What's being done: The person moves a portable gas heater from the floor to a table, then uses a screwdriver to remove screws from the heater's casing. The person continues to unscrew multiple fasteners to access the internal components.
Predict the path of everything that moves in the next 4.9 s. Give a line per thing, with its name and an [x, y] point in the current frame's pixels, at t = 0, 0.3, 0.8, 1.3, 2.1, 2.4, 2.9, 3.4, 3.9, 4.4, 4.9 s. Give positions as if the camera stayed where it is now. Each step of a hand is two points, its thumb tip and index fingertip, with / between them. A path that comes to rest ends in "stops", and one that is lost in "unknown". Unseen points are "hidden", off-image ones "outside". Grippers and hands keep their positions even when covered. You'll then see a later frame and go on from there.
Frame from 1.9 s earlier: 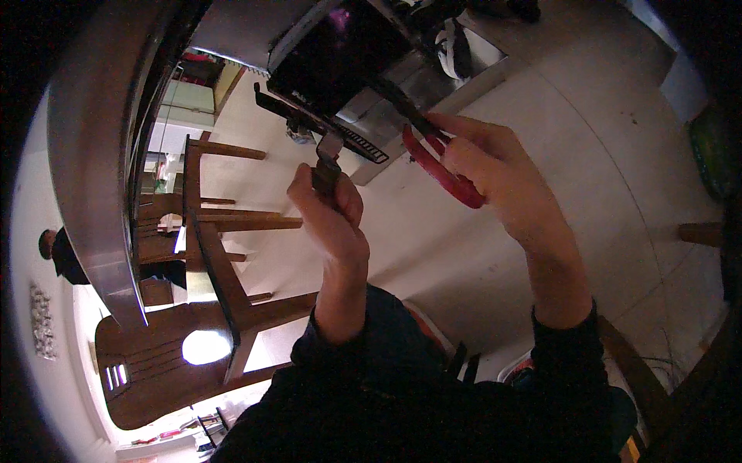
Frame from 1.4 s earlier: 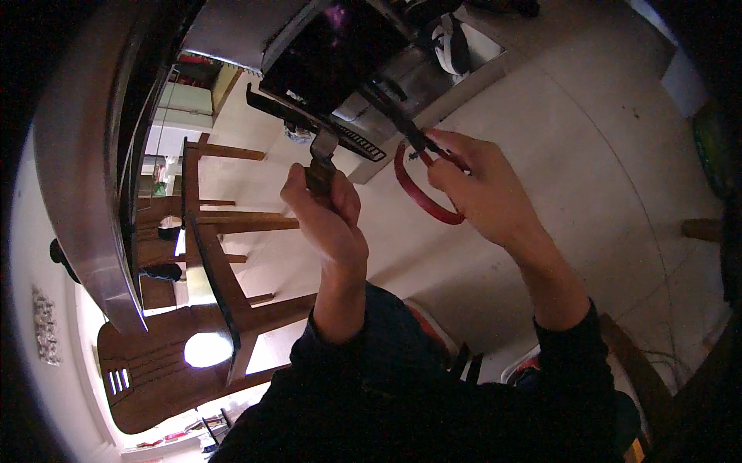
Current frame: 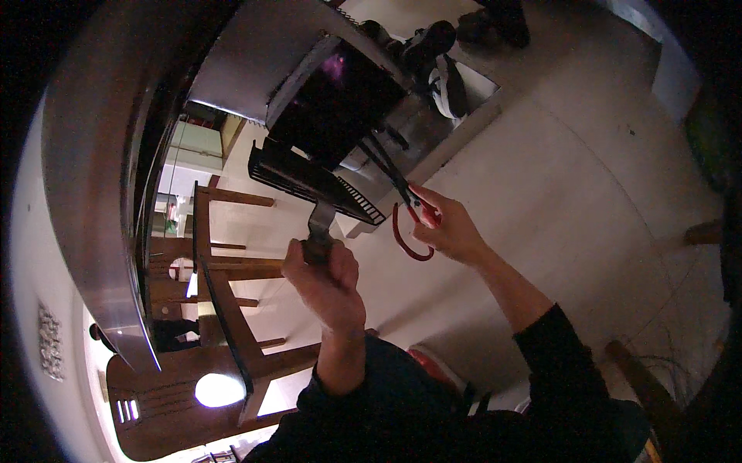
red-handled fire tongs: [403, 189] [404, 154] [435, 162] [431, 170] [430, 165] [419, 152] [373, 147] [377, 151] [393, 148] [383, 131] [388, 136]
right hand: [422, 229]/[416, 187] [410, 187]/[411, 158] [458, 193]/[449, 169] [448, 215]/[450, 177] [458, 203]/[444, 173] [439, 186]/[433, 148] [388, 170]/[387, 146] [394, 170]/[382, 138] [410, 175]/[400, 137] [399, 148]/[384, 123] [408, 151]/[389, 123]

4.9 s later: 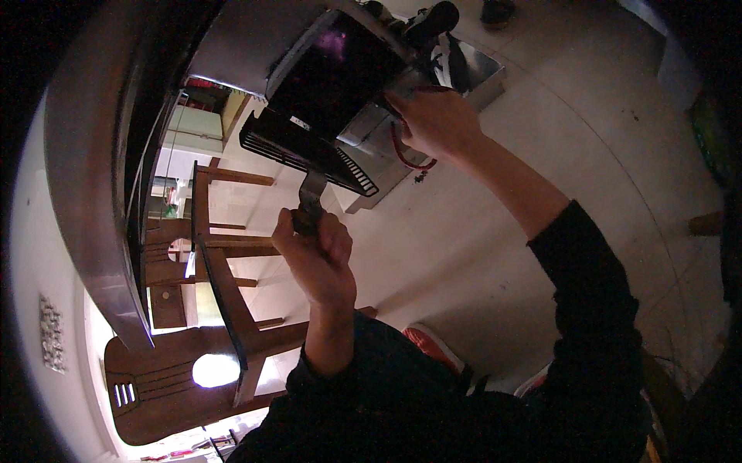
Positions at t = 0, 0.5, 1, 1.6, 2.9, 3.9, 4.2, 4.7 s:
red-handled fire tongs: [390, 106] [398, 112] [434, 125] [442, 175] [399, 125] [348, 91] [359, 80] [354, 93]
black stove door with grille and handle: [306, 152] [306, 151] [310, 148] [321, 142] [307, 156] [302, 159] [305, 156] [311, 150]
left hand: [278, 212]/[317, 235] [279, 210]/[317, 237] [287, 196]/[325, 222] [302, 190]/[342, 212] [297, 217]/[335, 241] [285, 227]/[326, 253] [286, 224]/[330, 246] [296, 218]/[340, 239]
right hand: [410, 122]/[391, 93] [415, 140]/[410, 103] [444, 151]/[449, 126] [469, 235]/[466, 194] [402, 149]/[402, 134] [358, 85]/[366, 105] [372, 84]/[373, 101] [363, 95]/[361, 109]

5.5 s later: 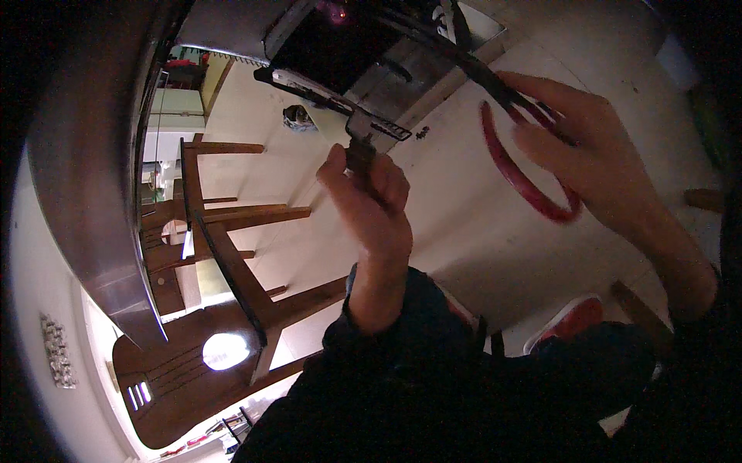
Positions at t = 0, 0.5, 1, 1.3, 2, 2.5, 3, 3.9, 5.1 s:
red-handled fire tongs: [487, 81] [542, 95] [452, 60] [419, 52] [416, 47] [404, 49] [409, 47] [386, 54] [385, 38]
black stove door with grille and handle: [336, 105] [336, 99] [330, 105] [330, 106] [322, 112] [323, 110] [324, 110] [324, 111] [317, 112]
left hand: [331, 148]/[369, 175] [331, 143]/[373, 174] [316, 155]/[357, 177] [313, 157]/[351, 185] [295, 167]/[335, 195] [295, 175]/[336, 199] [294, 181]/[338, 203] [303, 182]/[342, 210] [299, 181]/[335, 205]
right hand: [500, 114]/[487, 77] [583, 195]/[567, 118] [479, 100]/[492, 78] [423, 84]/[455, 76] [443, 72]/[447, 60] [412, 66]/[423, 62] [405, 58]/[420, 56] [390, 54]/[404, 62] [381, 41]/[369, 37]

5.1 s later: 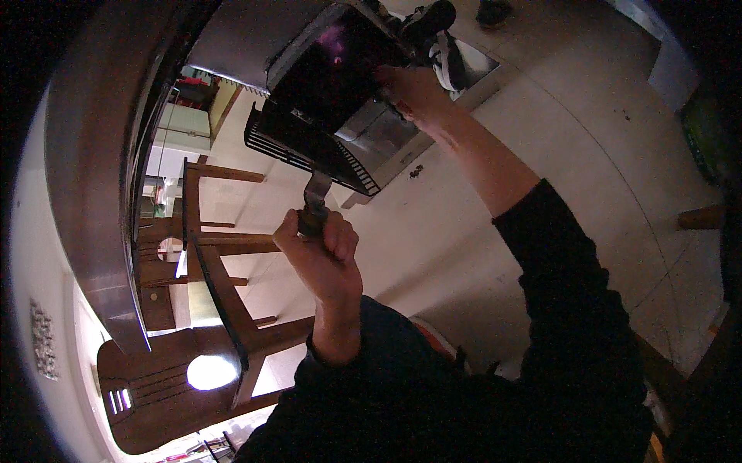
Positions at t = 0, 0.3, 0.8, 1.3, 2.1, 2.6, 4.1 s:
red-handled fire tongs: [380, 76] [356, 75] [381, 35] [468, 81] [461, 101] [431, 69] [434, 79]
left hand: [286, 214]/[319, 240] [289, 214]/[324, 242] [286, 213]/[321, 240] [290, 207]/[324, 235] [299, 200]/[333, 227] stops
right hand: [376, 79]/[366, 75] [362, 79]/[363, 86] [382, 41]/[391, 55] [525, 88]/[540, 116] [508, 119]/[508, 140] [436, 85]/[442, 93] [472, 96]/[468, 92]

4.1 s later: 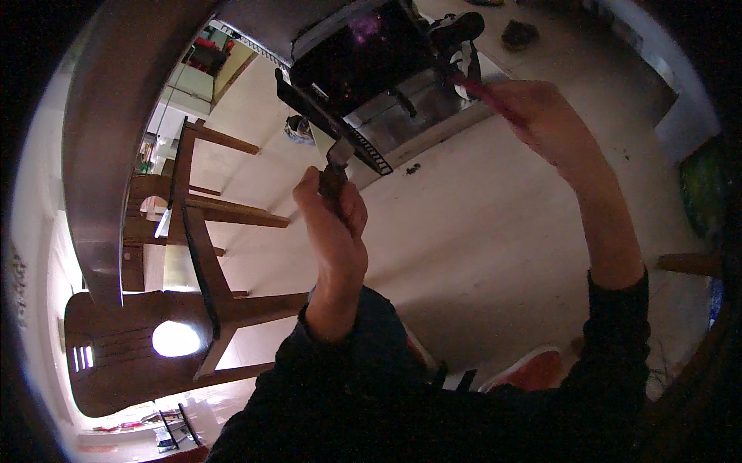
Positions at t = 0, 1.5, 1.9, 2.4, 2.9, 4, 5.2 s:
red-handled fire tongs: [461, 81] [433, 91] [431, 92] [424, 100] [411, 96] [452, 91] [448, 85]
left hand: [306, 169]/[334, 201] [296, 179]/[325, 212] [292, 184]/[323, 216] [286, 190]/[317, 215] [288, 189]/[324, 225] [299, 176]/[331, 207] [299, 179]/[329, 209]
right hand: [494, 103]/[490, 99] [433, 118]/[457, 107] [429, 115]/[450, 104] [429, 128]/[442, 113] [416, 121]/[431, 105] [465, 114]/[480, 102] [466, 108]/[464, 102]

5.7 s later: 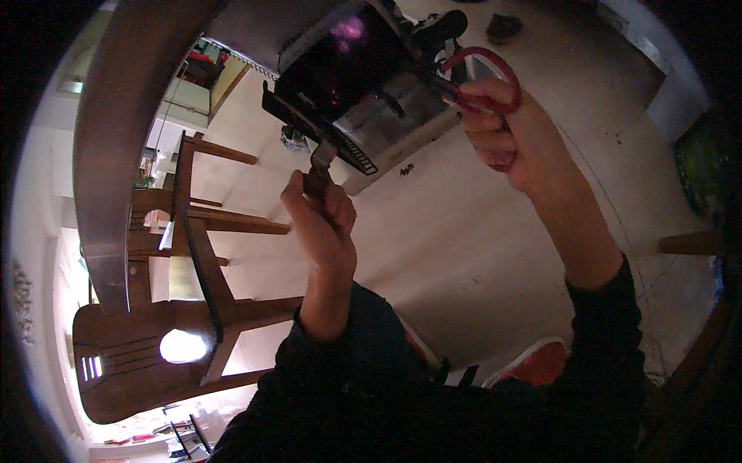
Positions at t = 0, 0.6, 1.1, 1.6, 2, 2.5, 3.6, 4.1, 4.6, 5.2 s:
red-handled fire tongs: [443, 87] [414, 70] [424, 64] [425, 70] [445, 108] [426, 75] [422, 86] [410, 72] [429, 98] [431, 83]
left hand: [288, 174]/[322, 203] [288, 183]/[318, 213] [285, 181]/[319, 211] [292, 179]/[319, 210] [296, 172]/[326, 193] [293, 179]/[327, 203] [300, 183]/[341, 201] [294, 179]/[328, 197] stops
right hand: [469, 86]/[470, 101] [419, 59]/[442, 78] [431, 54]/[448, 69] [452, 57]/[457, 71] [497, 102]/[485, 120] [445, 71]/[448, 82] [447, 88]/[453, 107] [426, 84]/[422, 84] [475, 89]/[491, 119] [459, 75]/[467, 93]

